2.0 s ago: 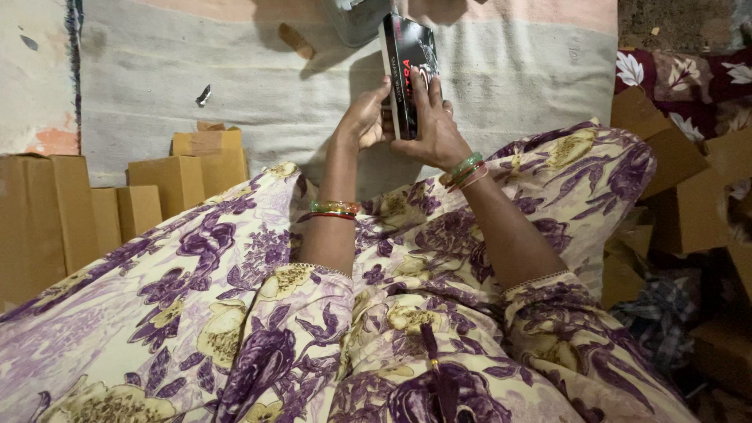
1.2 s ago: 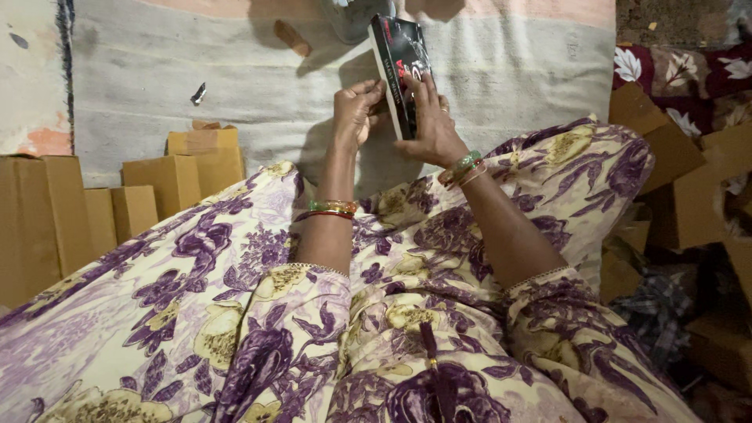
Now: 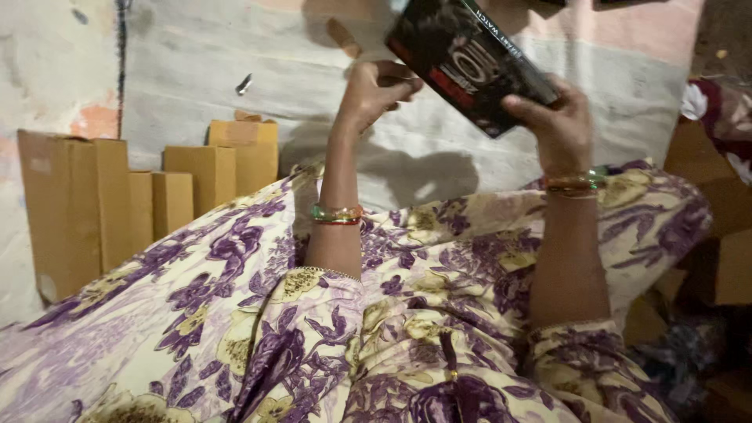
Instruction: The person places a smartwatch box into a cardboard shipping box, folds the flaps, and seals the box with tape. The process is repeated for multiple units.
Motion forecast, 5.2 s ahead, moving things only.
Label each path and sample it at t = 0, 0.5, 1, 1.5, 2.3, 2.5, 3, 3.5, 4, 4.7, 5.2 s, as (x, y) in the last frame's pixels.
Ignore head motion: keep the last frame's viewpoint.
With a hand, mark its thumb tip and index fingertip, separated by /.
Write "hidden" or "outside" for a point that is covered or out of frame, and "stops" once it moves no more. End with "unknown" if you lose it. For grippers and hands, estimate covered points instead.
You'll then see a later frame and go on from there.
black smartwatch box: (468, 61) (476, 109) (512, 80) (562, 60) (569, 44) (580, 47) (600, 44) (572, 49) (608, 67) (474, 66) (439, 47)
brown cardboard shipping box: (247, 153) (255, 166) (294, 97) (442, 89) (423, 107) (432, 101) (452, 102) (438, 107) (450, 108) (433, 104) (423, 92)
left hand: (416, 86)/(409, 80) (276, 146)/(230, 108) (319, 81)/outside (418, 100)/(422, 17) (404, 17)/(396, 1) (398, 26)/(412, 22) (460, 61)/(426, 2) (424, 64)/(438, 24) (438, 73)/(472, 18) (413, 61)/(433, 37) (398, 45)/(402, 20)
right hand: (514, 102)/(517, 84) (527, 88)/(526, 81) (580, 66)/(575, 63) (662, 77)/(645, 42) (676, 79)/(711, 37) (686, 72)/(741, 22) (713, 63)/(751, 32) (695, 45)/(717, 23) (654, 88)/(694, 56) (482, 65)/(492, 33) (486, 48)/(482, 23)

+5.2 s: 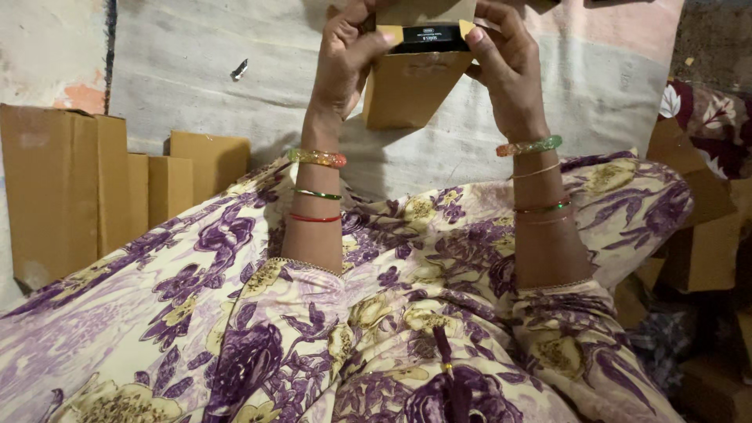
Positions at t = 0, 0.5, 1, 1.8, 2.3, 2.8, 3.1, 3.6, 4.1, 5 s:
left hand: (387, 33)/(392, 7) (385, 32)/(374, 22) (411, 39)/(402, 17) (419, 38)/(406, 16) (405, 40)/(402, 29) (377, 39)/(394, 18) (398, 41)/(408, 21) (388, 32)/(396, 33) (401, 40)/(387, 35) (408, 48)/(391, 40)
right hand: (476, 38)/(472, 12) (471, 38)/(471, 17) (462, 36)/(466, 18) (450, 38)/(461, 24) (446, 40)/(459, 32) (456, 41)/(450, 30) (471, 31)/(468, 17) (450, 48)/(452, 30) (436, 61)/(441, 51) unknown

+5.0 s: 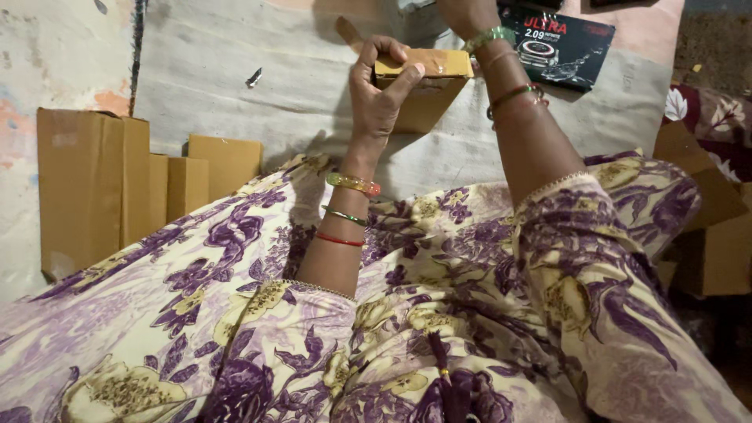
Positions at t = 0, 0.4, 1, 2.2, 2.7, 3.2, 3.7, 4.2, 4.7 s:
brown cardboard shipping box: (423, 89) (419, 87) (420, 82) (418, 95) (411, 96) (420, 93) (432, 95) (421, 148) (422, 124)
left hand: (419, 67)/(402, 60) (414, 62)/(396, 58) (420, 62)/(420, 50) (428, 70)/(425, 47) (399, 38)/(404, 21) (408, 46)/(414, 45) (442, 74)/(422, 51) (407, 107)/(360, 79) (385, 138)/(359, 123)

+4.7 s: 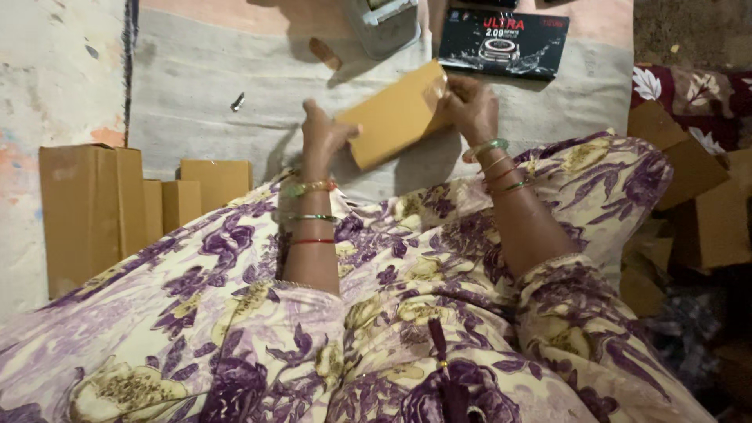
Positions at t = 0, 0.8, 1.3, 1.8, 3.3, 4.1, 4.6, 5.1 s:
brown cardboard shipping box: (394, 114) (389, 97) (400, 78) outside hidden hidden hidden hidden
black smartwatch box: (503, 43) (503, 43) (503, 43) (503, 43) (480, 40) (377, 110) (389, 85) (402, 76)
left hand: (359, 131)/(332, 119) (356, 113)/(337, 96) (333, 73)/(328, 64) (311, 74)/(310, 69) (272, 136)/(247, 127) (346, 86)/(337, 105) (377, 89)/(363, 66) (371, 82)/(370, 70)
right hand: (443, 94)/(444, 79) (441, 93)/(446, 76) (461, 69)/(470, 63) (711, 76)/(705, 79) (516, 41)/(517, 40) (410, 157)/(395, 89) (401, 123)/(398, 80) (428, 91)/(429, 87)

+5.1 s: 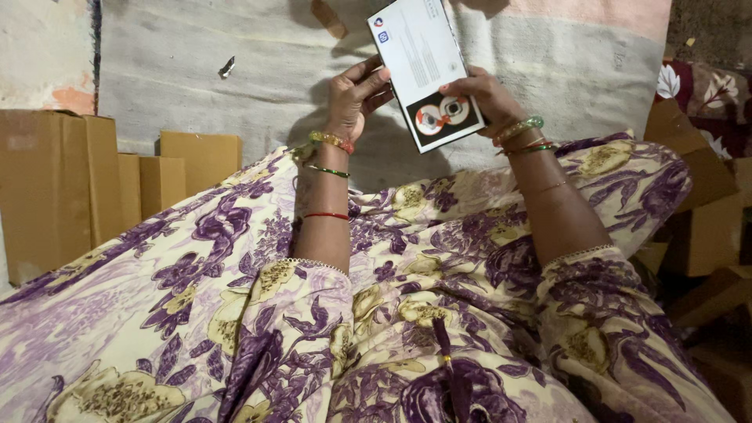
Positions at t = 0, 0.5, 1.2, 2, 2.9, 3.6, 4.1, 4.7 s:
black smartwatch box: (425, 71) (432, 60) (422, 76) (424, 85) (426, 65) (427, 63) (401, 69) (385, 72)
left hand: (386, 73)/(385, 60) (397, 68)/(396, 35) (391, 73)/(420, 55) (404, 89)/(404, 44) (355, 23)/(386, 21) (365, 24)/(390, 21) (359, 33)/(386, 24) (353, 50)/(357, 34)
right hand: (446, 87)/(445, 82) (448, 78)/(444, 68) (441, 72)/(433, 47) (422, 100)/(427, 35) (488, 36)/(470, 40) (473, 39)/(454, 36) (415, 130)/(414, 41) (399, 150)/(406, 68)

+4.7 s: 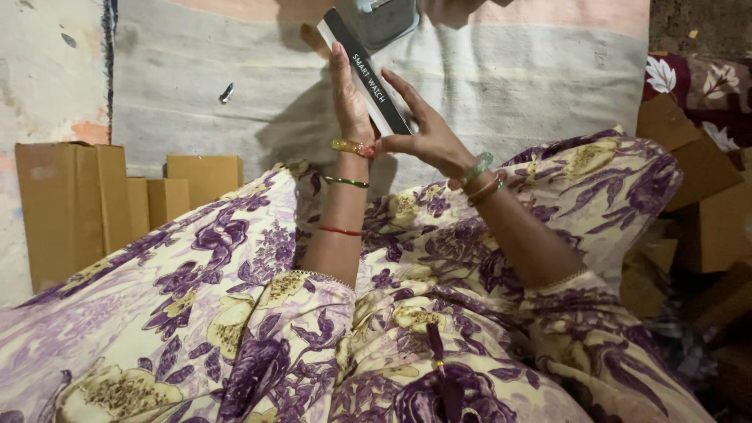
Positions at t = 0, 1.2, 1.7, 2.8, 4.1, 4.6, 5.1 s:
black smartwatch box: (367, 78) (382, 74) (392, 68) (450, 44) (460, 15) (377, 22) (310, 27)
brown cardboard shipping box: (207, 177) (207, 177) (225, 178) (252, 110) (345, 72) (332, 80) (301, 81)
left hand: (338, 59)/(342, 44) (267, 112)/(232, 101) (243, 177)/(225, 154) (321, 129)/(324, 89) (339, 20)/(334, 7) (325, 30)/(321, 35) (259, 26)/(271, 9)
right hand: (384, 151)/(386, 72) (415, 95)/(418, 53) (434, 82)/(443, 42) (475, 43)/(492, 8) (489, 15)/outside unknown

